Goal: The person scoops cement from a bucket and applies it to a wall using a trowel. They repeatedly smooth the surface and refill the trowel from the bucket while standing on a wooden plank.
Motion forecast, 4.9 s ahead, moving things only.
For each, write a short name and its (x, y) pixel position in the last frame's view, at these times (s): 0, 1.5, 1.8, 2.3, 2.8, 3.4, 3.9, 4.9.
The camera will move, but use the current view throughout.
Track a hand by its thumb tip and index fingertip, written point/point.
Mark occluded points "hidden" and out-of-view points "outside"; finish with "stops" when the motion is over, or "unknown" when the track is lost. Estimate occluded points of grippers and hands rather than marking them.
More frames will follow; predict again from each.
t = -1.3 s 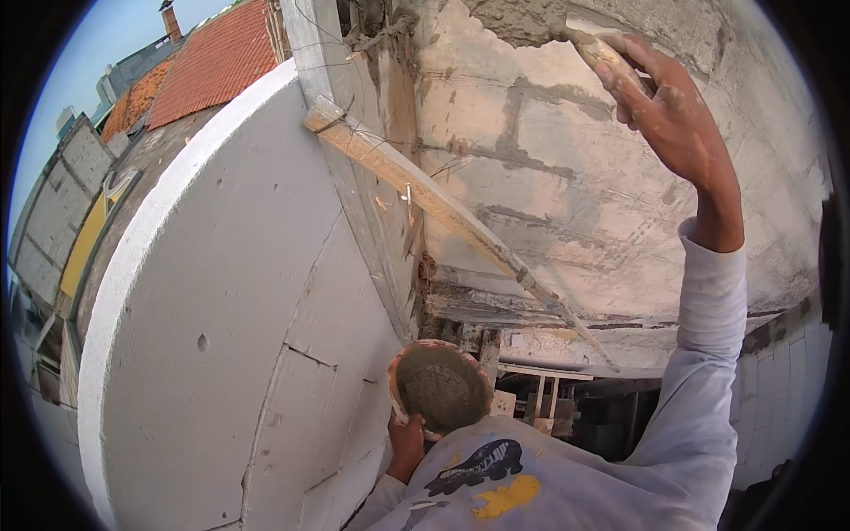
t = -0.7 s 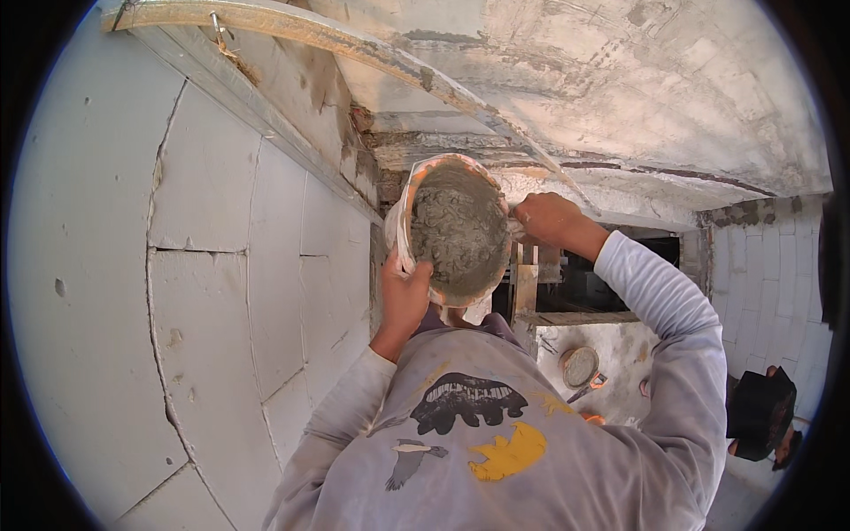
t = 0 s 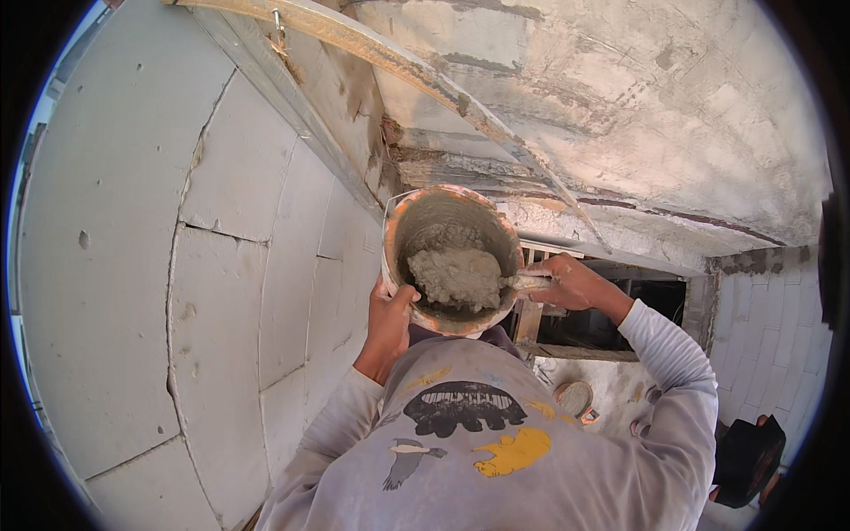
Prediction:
orange cement bucket: (452, 260) (415, 247) (445, 247) (460, 239) (447, 231) (419, 243) (407, 248) (457, 246)
wooden-handled trowel: (489, 280) (510, 139) (473, 228) (490, 247) (477, 253) outside hidden (494, 260)
left hand: (415, 291)/(409, 260) (391, 279)/(385, 259) (413, 279)/(412, 258) (434, 268)/(432, 243) (414, 266)/(405, 235) (398, 282)/(386, 260) (387, 286)/(375, 266) (439, 277)/(440, 255)
right hand: (524, 297)/(518, 274) (607, 182)/(603, 126) (498, 239)/(490, 225) (519, 261)/(525, 245) (506, 269)/(505, 250) outside unknown

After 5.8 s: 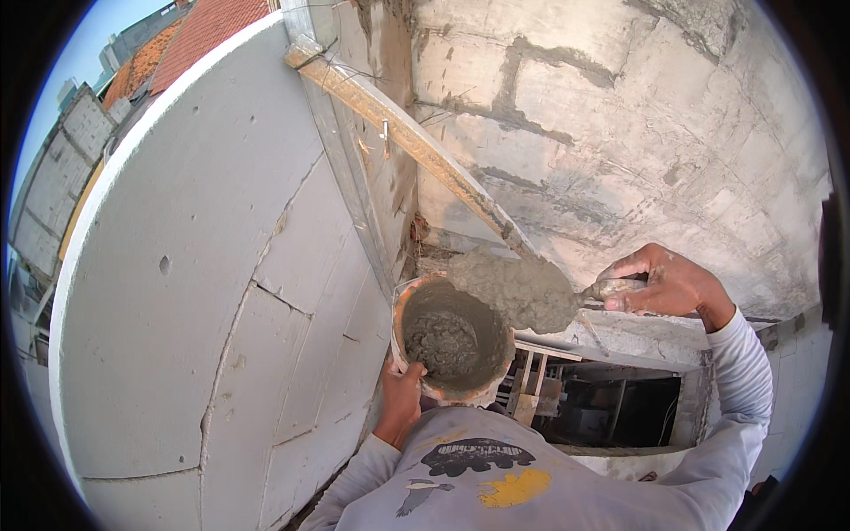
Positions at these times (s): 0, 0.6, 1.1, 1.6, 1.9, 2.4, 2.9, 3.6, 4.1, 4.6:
orange cement bucket: (453, 337) (419, 337) (428, 346) (450, 364) (445, 361) (440, 348) (440, 322) (429, 330) (436, 343) (434, 351)
wooden-handled trowel: (552, 296) outside (628, 81) (493, 335) (480, 346) (464, 369) (491, 321) outside (447, 140) (464, 323)
left hand: (421, 369)/(413, 344) (400, 368)/(390, 346) (405, 365)/(399, 349) (430, 365)/(421, 349) (424, 370)/(420, 349) (424, 364)/(427, 351) (398, 349)/(392, 321) (397, 348)/(387, 324) (415, 343)/(411, 331) (430, 353)/(414, 339)
right hand: (605, 303)/(600, 288) outside (673, 117)/(649, 117) (515, 362)/(514, 344) (516, 356)/(505, 342) (480, 380)/(478, 361) (533, 337)/(532, 313) outside (647, 127)/(628, 94) (494, 340)/(482, 325)

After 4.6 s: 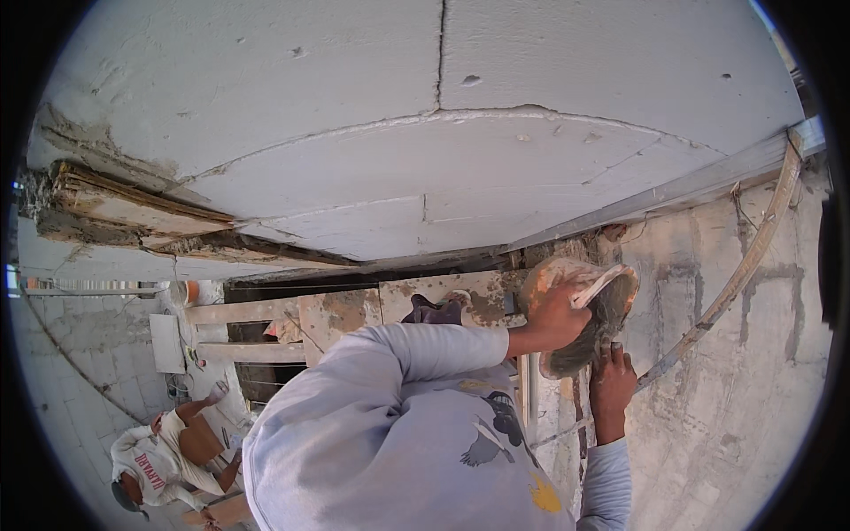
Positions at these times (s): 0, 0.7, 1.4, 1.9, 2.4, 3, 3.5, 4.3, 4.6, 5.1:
orange cement bucket: (579, 312) (604, 313) (633, 292) (597, 283) (580, 297) (593, 339) (602, 338) (614, 303) (608, 297) (586, 295)
wooden-handled trowel: (604, 325) (573, 346) (740, 355) hidden hidden (588, 361) (576, 360) (799, 343) hidden hidden
left hand: (579, 309)/(579, 288) (584, 310)/(598, 299) (601, 269)/(619, 246) (571, 260)/(578, 242) (558, 278)/(571, 258) (580, 334)/(585, 329) (580, 339)/(603, 326) (588, 279)/(603, 258) (584, 275)/(598, 253) (563, 274)/(573, 258)
right hand: (599, 359)/(608, 342) (576, 367)/(580, 358) (757, 394)/(746, 397) unknown

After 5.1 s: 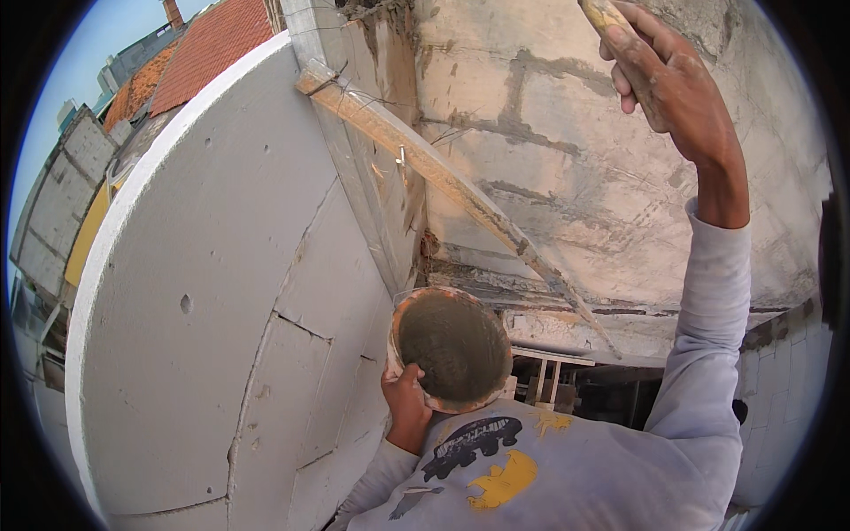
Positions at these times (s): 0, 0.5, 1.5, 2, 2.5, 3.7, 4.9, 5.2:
orange cement bucket: (449, 349) (502, 356) (501, 347) (465, 343) (461, 349) (502, 368) (452, 355) (454, 368)
wooden-handled trowel: (598, 13) (517, 347) (523, 372) (550, 9) hidden (532, 379) outside (573, 39)
left hand: (417, 366)/(410, 348) (489, 372)/(487, 361) (462, 367)/(457, 346) (430, 360)/(420, 337) (429, 369)/(420, 345) (505, 381)/(509, 348) (421, 376)/(411, 349) (427, 385)/(419, 365)
right hand: (606, 26)/(600, 37) (544, 378)/(537, 356) (556, 394)/(551, 379) (618, 9)/(615, 39) outside (544, 388)/(539, 369) outside (619, 106)/(604, 81)

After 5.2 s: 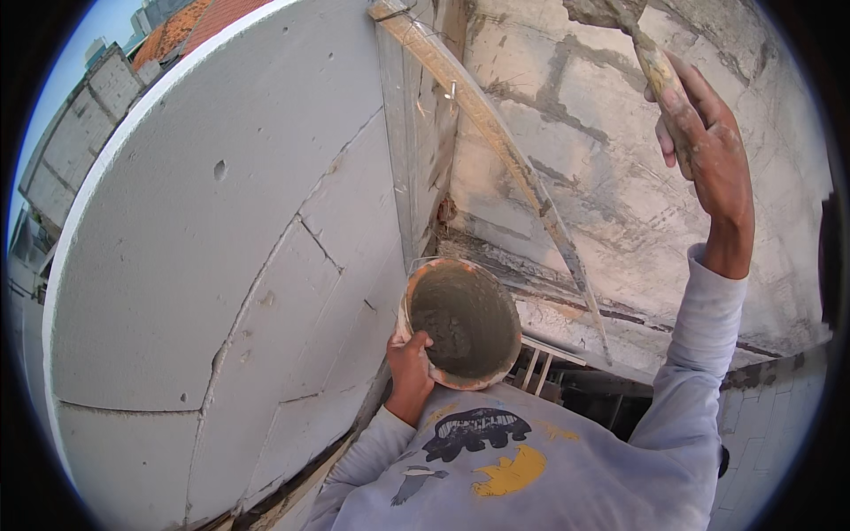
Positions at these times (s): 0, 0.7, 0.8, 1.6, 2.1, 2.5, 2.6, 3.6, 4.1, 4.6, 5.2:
orange cement bucket: (460, 323) (505, 317) (497, 316) (476, 280) (463, 295) (478, 295) (487, 296) (491, 295) (439, 323) (413, 357) (392, 394)
wooden-handled trowel: (627, 24) (535, 300) (530, 298) (562, 257) outside (621, 190) (576, 273) (504, 337) outside (490, 227) (474, 187)
left hand: (430, 335)/(425, 313) (479, 333)/(481, 313) (476, 337)/(479, 325) (425, 303)/(419, 265) (423, 314)/(417, 285) (442, 312)/(441, 284) (451, 308)/(451, 281) (447, 318)/(447, 286) (404, 340)/(396, 320) (383, 376)/(376, 360) (353, 412)/(357, 414)
right hand: (659, 83)/(648, 67) (563, 344)/(551, 315) (552, 341)/(547, 313) (633, 281)/(601, 292) outside (668, 271)/(660, 228) (626, 325)/(627, 286) (553, 346)/(532, 349) outside (478, 272)/(494, 247) (443, 207)/(460, 202)

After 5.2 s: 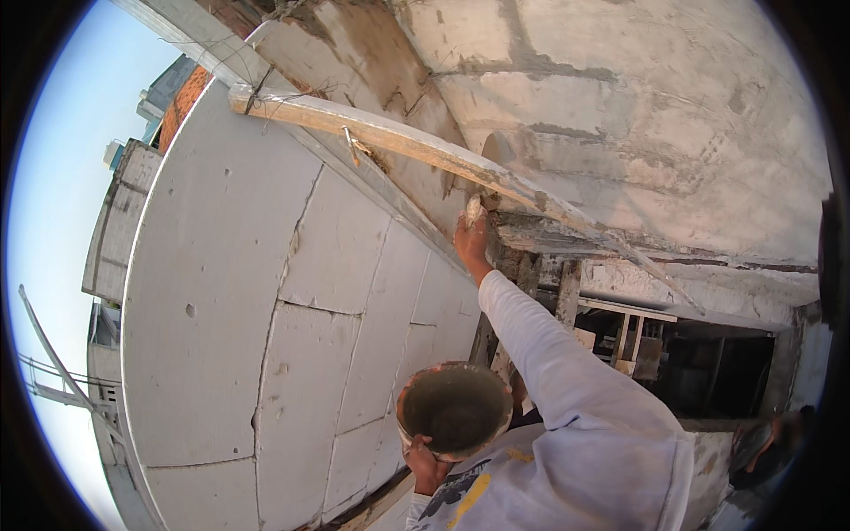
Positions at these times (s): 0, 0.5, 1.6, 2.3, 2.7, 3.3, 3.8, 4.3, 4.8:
orange cement bucket: (454, 410) (453, 404) (449, 401) (449, 400) (450, 395) (445, 399) (451, 400) (460, 393) (477, 382)
wooden-handled trowel: (486, 179) (456, 163) (472, 159) (475, 155) (491, 152) (507, 177) (504, 186) (479, 148) (555, 301)
left hand: (419, 434)/(423, 435) (424, 429)/(420, 424) (423, 426)/(419, 415) (420, 424)/(418, 418) (422, 423)/(420, 417) (416, 423)/(414, 415) (422, 423)/(420, 417) (430, 418)/(427, 408) (443, 397)/(442, 397)
right hand: (460, 212)/(478, 200) (449, 203)/(463, 191) (449, 204)/(462, 198) (456, 200)/(469, 193) (459, 200)/(470, 195) (474, 208)/(496, 207) (471, 216)/(487, 213) (457, 194)/(465, 194) (549, 335)/(569, 321)

